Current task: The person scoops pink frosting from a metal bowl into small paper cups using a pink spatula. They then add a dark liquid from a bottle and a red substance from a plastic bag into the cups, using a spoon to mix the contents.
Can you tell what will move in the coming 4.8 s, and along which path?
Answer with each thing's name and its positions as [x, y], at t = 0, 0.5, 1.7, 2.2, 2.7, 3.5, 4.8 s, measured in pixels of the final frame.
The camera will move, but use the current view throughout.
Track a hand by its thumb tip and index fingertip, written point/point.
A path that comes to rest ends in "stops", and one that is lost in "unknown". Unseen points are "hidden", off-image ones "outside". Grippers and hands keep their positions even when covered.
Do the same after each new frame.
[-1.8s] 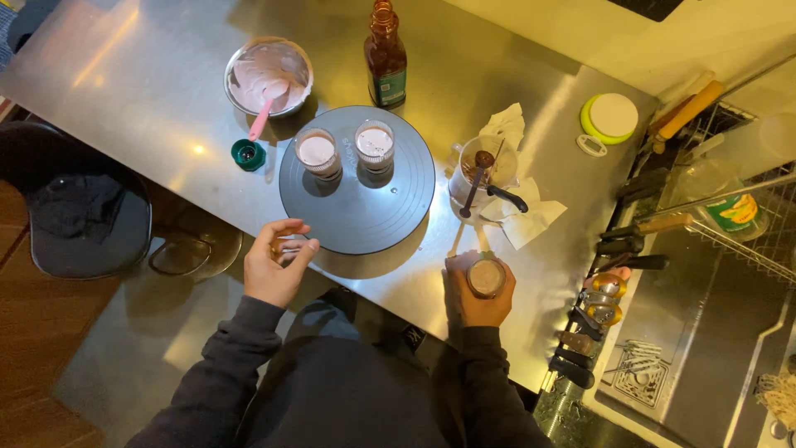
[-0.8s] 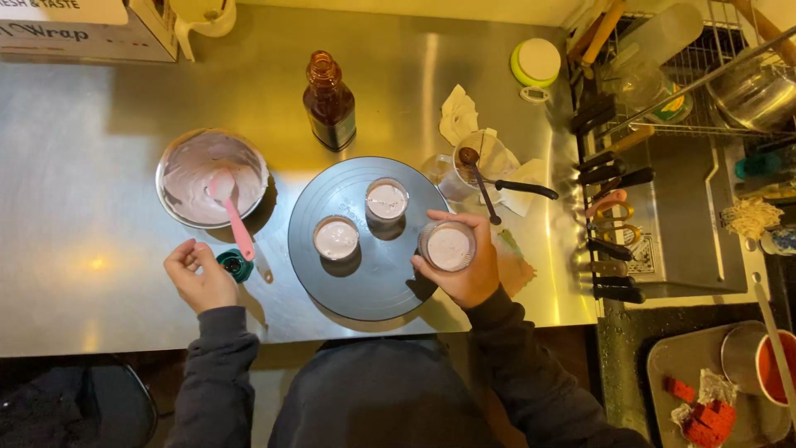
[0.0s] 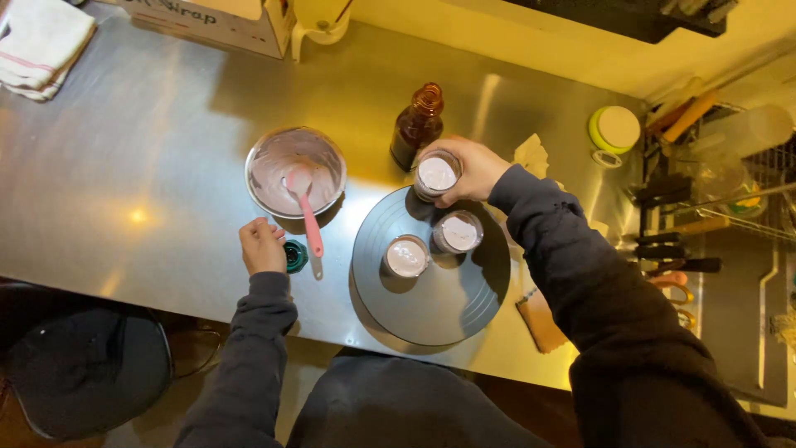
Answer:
clear cup of pink cream: [435, 175] [415, 199] [393, 214] stops
metal bowl of pink frosting: [295, 173] [295, 172] [304, 160] [389, 159] [489, 179] [485, 178] [469, 165]
pink spatula: [307, 212] [307, 212] [338, 201] [482, 170] [527, 195] [522, 227] [517, 235]
left hand: [261, 222]/[264, 221] [266, 207]/[273, 215] [261, 235]/[273, 251] [318, 210]/[311, 217] [424, 221]/[413, 212] [425, 217]/[416, 204] [415, 202]/[405, 202]
right hand: [435, 205]/[418, 156] [439, 211]/[399, 180] [351, 267]/[388, 253] [552, 230]/[577, 216] [590, 243]/[599, 239] [592, 274]/[601, 271] [602, 280]/[617, 281]

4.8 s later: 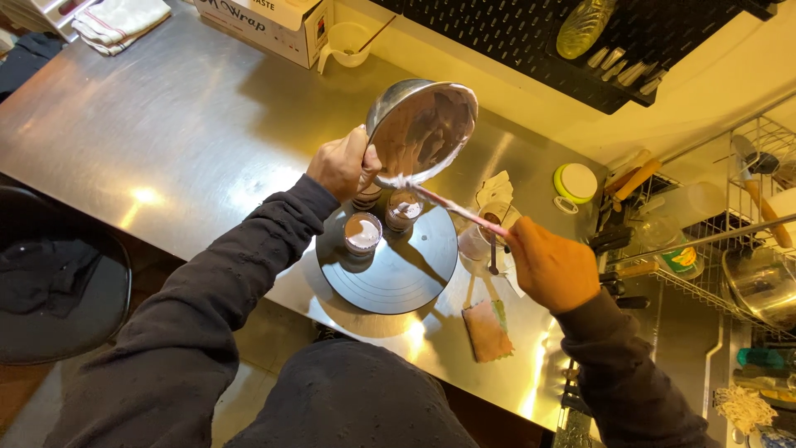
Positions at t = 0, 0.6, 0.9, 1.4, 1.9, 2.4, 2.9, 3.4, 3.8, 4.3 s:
metal bowl of pink frosting: [420, 133] [431, 138] [424, 139] [408, 130] [384, 147] [387, 158] [388, 156] [358, 149] [327, 131] [252, 149]
pink spatula: [455, 208] [450, 201] [451, 213] [454, 206] [432, 180] [427, 191] [424, 231] [427, 227] [380, 152] [228, 172]
left hand: [371, 149]/[365, 152] [382, 152]/[375, 154] [378, 152]/[370, 156] [360, 147]/[352, 152] [324, 179]/[321, 164] [325, 195]/[321, 186] [327, 193]/[323, 189] [302, 184]/[296, 196] [262, 154]/[262, 169] [217, 165]/[217, 170]
right hand: [509, 239]/[522, 243] [503, 229]/[514, 227] [503, 240]/[514, 240] [512, 239]/[524, 239] [473, 210]/[483, 210] [468, 220]/[477, 218] [471, 249]/[472, 245] [476, 247]/[477, 242] [403, 168]/[424, 163] [201, 187]/[222, 156]

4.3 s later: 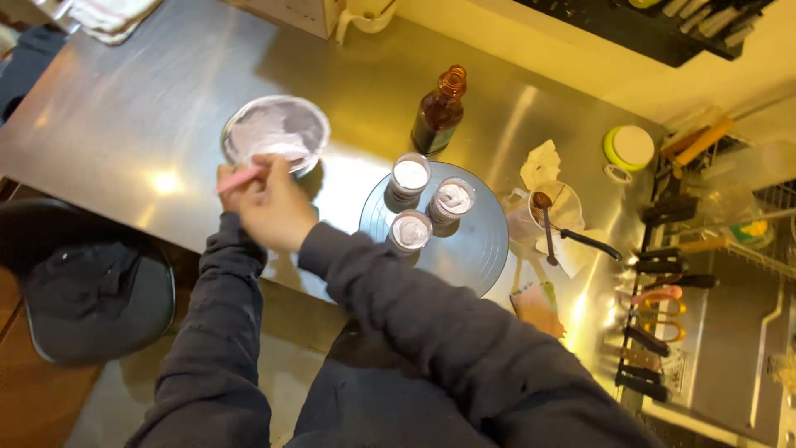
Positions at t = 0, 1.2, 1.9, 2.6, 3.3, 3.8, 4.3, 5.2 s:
clear cup of pink cream: [409, 233] [411, 236] [529, 310] [548, 320] [569, 325] stops
clear cup of pink cream: [451, 200] [544, 302] [560, 319] [568, 322] [611, 370] [605, 360] stops
metal bowl of pink frosting: [275, 138] [253, 122] stops
pink spatula: [255, 169] [254, 148] stops
left hand: [243, 163]/[243, 167] [429, 261]/[391, 221] [534, 323]/[516, 287] [549, 339]/[534, 303] [575, 341]/[560, 306] [566, 342]/[554, 311] [574, 343]/[560, 305] [561, 339]/[551, 310]
right hand: [239, 203]/[255, 164] [512, 299]/[557, 285] [529, 314]/[570, 303] [538, 317]/[577, 306] [580, 357]/[622, 353] [574, 351]/[615, 345] [575, 346]/[614, 341] [579, 345]/[619, 342]

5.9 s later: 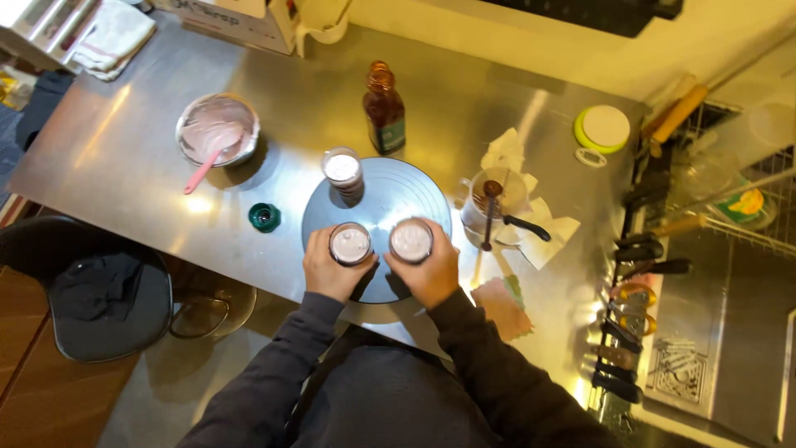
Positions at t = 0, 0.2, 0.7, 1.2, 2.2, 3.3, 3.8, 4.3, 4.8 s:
clear cup of pink cream: [351, 244] [344, 228] [341, 226] [340, 226] [337, 224] [337, 223] [347, 224] [341, 219] [341, 219]
clear cup of pink cream: [412, 241] [388, 198] stops
white paper tissue: [549, 236] [549, 236] [549, 236] [549, 236] [549, 236] [549, 236] [549, 236] [549, 236] [520, 257]
left hand: [372, 255]/[345, 231] [366, 242]/[331, 222] [362, 237]/[324, 215] [352, 235]/[326, 215] [351, 237]/[322, 212] [347, 219]/[334, 196] [348, 204]/[347, 203] [329, 208]/[324, 181] [505, 299]/[505, 265]
right hand: [386, 257]/[417, 219] [365, 215]/[396, 178] [390, 220]/[396, 193] [358, 219]/[365, 219] [405, 258]/[410, 283] [460, 310]/[461, 317] [337, 240]/[369, 205] [466, 270]/[472, 270] [527, 257]/[531, 252]

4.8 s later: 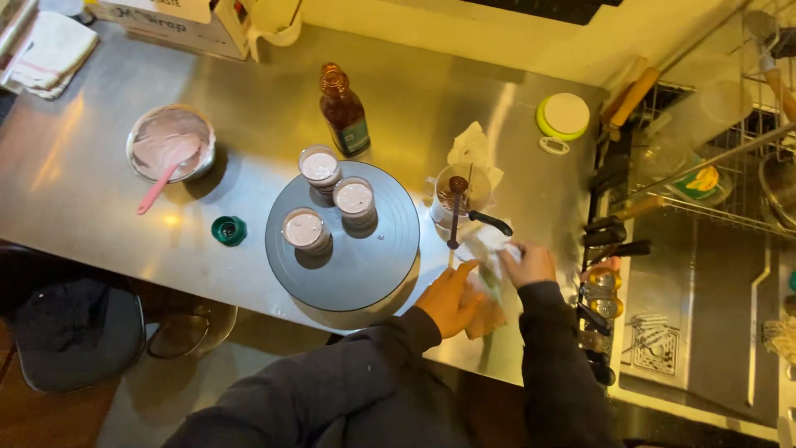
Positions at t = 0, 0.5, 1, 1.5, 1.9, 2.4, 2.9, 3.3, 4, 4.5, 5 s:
long dark brown spoon: [455, 212] [455, 212] [455, 212] [455, 212] [455, 212] [455, 201] [412, 166] [355, 164] [355, 173] [348, 172] [348, 163]
white paper tissue: [495, 251] [505, 325] [532, 248] [509, 217] stops
left hand: [479, 297]/[478, 263] [501, 312]/[499, 312] [469, 328]/[467, 297] [317, 236]/[288, 211] [315, 261]/[267, 218] [321, 253]/[287, 215] [315, 244]/[289, 212] [311, 241]/[285, 207] [309, 238]/[289, 199] stops
right hand: [501, 250]/[506, 245] [508, 306]/[513, 320] [531, 256]/[543, 250] [419, 288]/[428, 297] [442, 238]/[479, 249] [453, 209]/[457, 204] [434, 156]/[438, 162] [348, 143]/[348, 160] [350, 148]/[354, 167] [339, 151]/[346, 169] [344, 138]/[348, 160]

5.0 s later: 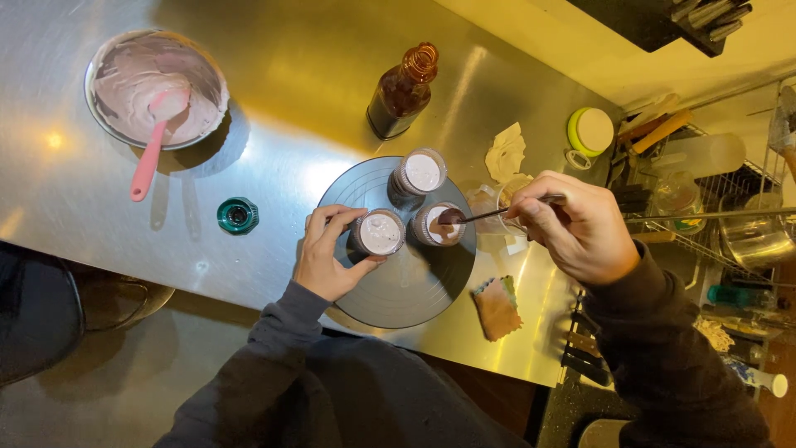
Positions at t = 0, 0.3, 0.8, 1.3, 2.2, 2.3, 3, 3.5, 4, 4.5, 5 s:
clear cup of pink cream: [378, 234] [379, 234] [377, 237] [376, 238] [378, 250] [379, 251] [379, 251] [375, 249] [377, 236] stops
clear cup of pink cream: [440, 225] [440, 225] [440, 225] [440, 225] [440, 225] [440, 225] [440, 225] [440, 225] [428, 212] stops
long dark brown spoon: [498, 210] [494, 213] [505, 209] [492, 211] [515, 203] [509, 203] [570, 223] [521, 221] stops
left hand: [381, 257]/[363, 211] [382, 255]/[365, 211] [382, 257]/[364, 214] [383, 258]/[362, 215] [389, 272]/[357, 231] [388, 274]/[354, 233] [385, 271]/[357, 235] [387, 272]/[357, 227] [393, 258]/[358, 215] [395, 261]/[368, 219] [395, 266]/[367, 219]
right hand: [522, 193]/[512, 214] [516, 197]/[510, 218] [543, 189]/[524, 213] [529, 191]/[513, 214] [566, 187]/[543, 204] [556, 189]/[535, 206] [616, 232]/[603, 236] [525, 254]/[563, 247] [406, 237]/[446, 203] [410, 225]/[451, 194] [407, 233]/[443, 196]

